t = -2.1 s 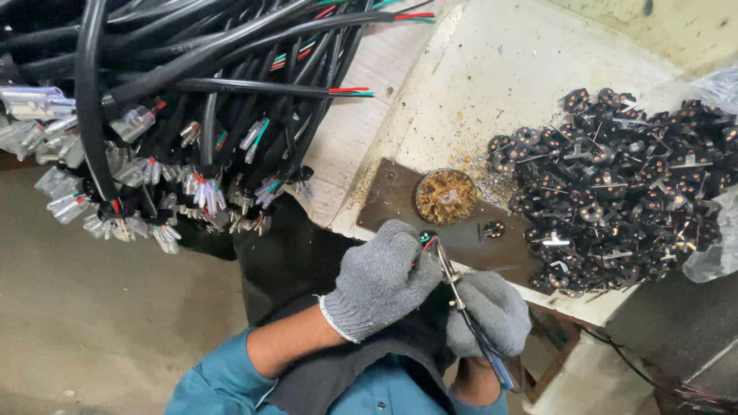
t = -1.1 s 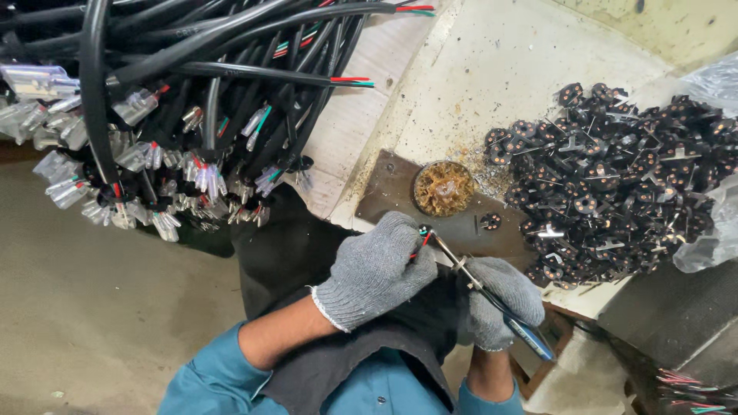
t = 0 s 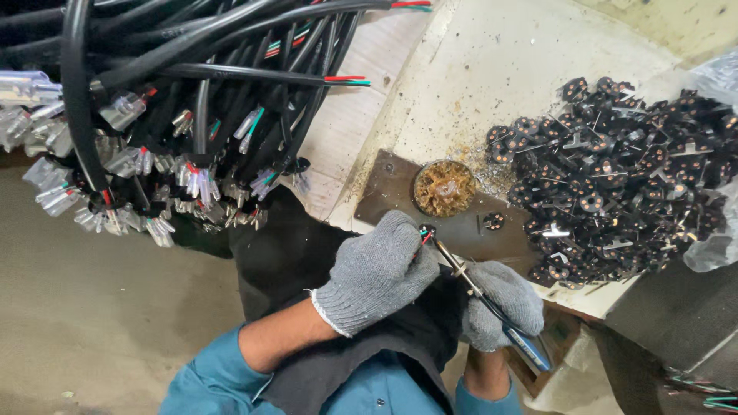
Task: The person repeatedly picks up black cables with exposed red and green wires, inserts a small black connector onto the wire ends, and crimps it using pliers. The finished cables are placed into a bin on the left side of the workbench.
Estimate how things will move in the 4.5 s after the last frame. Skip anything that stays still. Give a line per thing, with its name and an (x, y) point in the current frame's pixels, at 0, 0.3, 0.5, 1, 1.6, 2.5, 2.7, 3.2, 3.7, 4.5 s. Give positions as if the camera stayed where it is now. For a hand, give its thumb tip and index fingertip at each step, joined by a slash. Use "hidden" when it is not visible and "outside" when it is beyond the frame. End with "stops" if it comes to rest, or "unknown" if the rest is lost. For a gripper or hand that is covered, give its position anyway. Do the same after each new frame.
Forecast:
blue-handled soldering iron: (488, 303) (488, 302) (488, 303) (497, 300) (547, 290) (517, 280) (497, 295) (520, 323) (552, 322) (506, 276)
black cable with round connector: (417, 249) (417, 247) (417, 248) (419, 245) (421, 240) (397, 238) (396, 238) (392, 237) stops
left hand: (434, 260)/(413, 250) (434, 259)/(413, 249) (435, 258)/(413, 247) (431, 252)/(413, 242) (433, 243)/(416, 238) (414, 242)/(395, 233) (414, 240)/(393, 235) (410, 239)/(388, 237) stops
right hand: (474, 282)/(474, 270) (474, 281)/(473, 267) (472, 284)/(473, 267) (483, 287)/(482, 264) (561, 277)/(539, 254) (503, 249)/(509, 248) (484, 258)/(492, 259) (511, 277)/(521, 278) (527, 277)/(551, 284) (496, 249)/(500, 241)

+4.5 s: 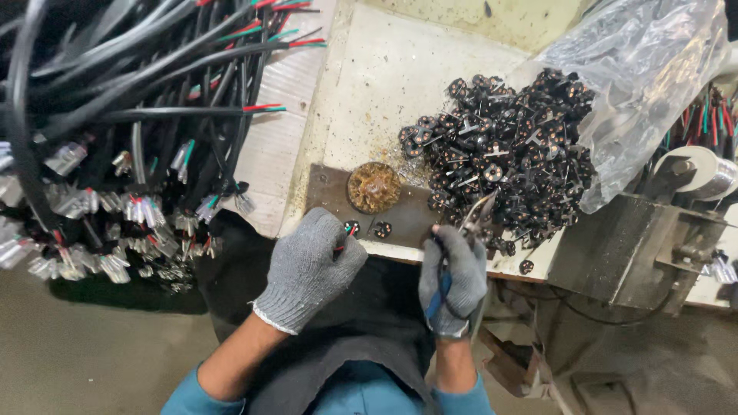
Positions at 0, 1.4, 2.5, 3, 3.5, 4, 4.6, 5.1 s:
blue-handled soldering iron: (451, 259) (424, 227) (466, 255) (420, 267) (427, 264) (427, 267) (420, 268) (431, 265)
black cable with red and green wires: hidden hidden (367, 294) (345, 282) (357, 301) (357, 301) (358, 292) (362, 292)
left hand: (355, 243)/(335, 245) outside (352, 295)/(361, 281) (355, 284)/(356, 279) (367, 293)/(369, 288) (370, 296)/(364, 301) (378, 277)/(375, 286) (375, 291)/(369, 279)
right hand: (438, 238)/(438, 230) (413, 224)/(422, 214) (423, 264)/(440, 248) (387, 273)/(420, 238) (389, 273)/(422, 233) (392, 276)/(421, 241) (389, 278)/(420, 246) (392, 272)/(427, 240)

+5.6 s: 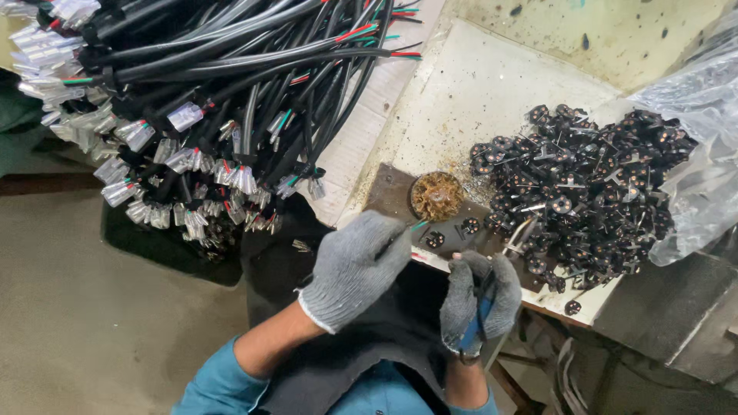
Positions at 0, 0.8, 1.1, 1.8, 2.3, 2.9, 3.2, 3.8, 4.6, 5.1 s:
blue-handled soldering iron: (491, 286) (485, 318) (465, 322) (445, 323) (481, 316) (465, 324) (483, 314) (484, 314) (497, 296) (483, 265)
black cable with red and green wires: (389, 244) (408, 265) (408, 267) (409, 268) (409, 270) (409, 270) (410, 266) (409, 264) (411, 261) (390, 251)
small round black connector: (434, 240) (435, 243) (432, 243) (431, 244) (433, 245) (431, 246) (430, 243) (431, 243) (434, 240) (413, 229)
left hand: (411, 241)/(407, 231) (424, 267)/(415, 253) (425, 268)/(416, 254) (433, 271)/(415, 259) (432, 270)/(415, 260) (435, 272)/(415, 259) (434, 263)/(418, 252) (430, 265)/(415, 257) (430, 259)/(412, 253) (410, 248)/(393, 243)
right hand: (465, 263)/(507, 256) (469, 306)/(470, 287) (449, 307)/(458, 294) (441, 303)/(444, 292) (465, 300)/(465, 285) (450, 302)/(456, 292) (463, 297)/(463, 284) (464, 296)/(465, 280) (489, 260)/(507, 242) (457, 255)/(461, 240)

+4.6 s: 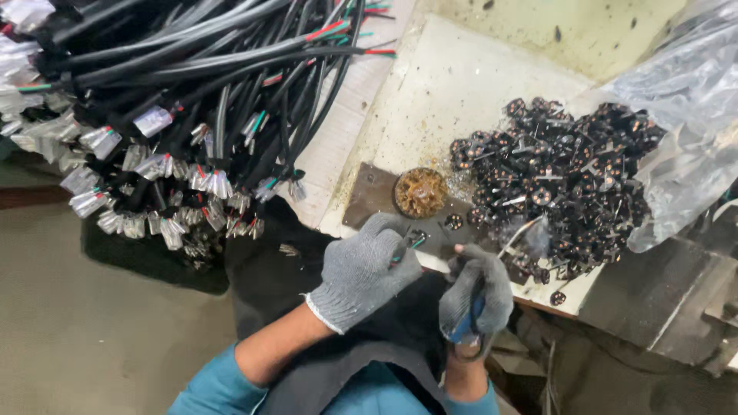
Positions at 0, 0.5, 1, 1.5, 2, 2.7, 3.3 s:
blue-handled soldering iron: (482, 288) (467, 258) (562, 347) (489, 262) (491, 241) (493, 283) (503, 282)
black cable with red and green wires: (395, 258) (374, 249) (377, 254) (379, 253) (372, 251) (369, 257) (366, 262)
small round black connector: (417, 236) (396, 226) (398, 231) (401, 232) (391, 225) (391, 236) (392, 238)
left hand: (415, 255)/(396, 250) (394, 245)/(376, 241) (398, 251)/(379, 246) (399, 248)/(383, 243) (390, 247)/(374, 241) (394, 256)/(375, 252) (389, 261)/(374, 253)
right hand: (472, 253)/(490, 235) (441, 249)/(445, 235) (499, 278)/(506, 269) (481, 260)/(507, 231) (489, 241)/(481, 219) (494, 256)/(471, 240) (494, 275)/(513, 251)

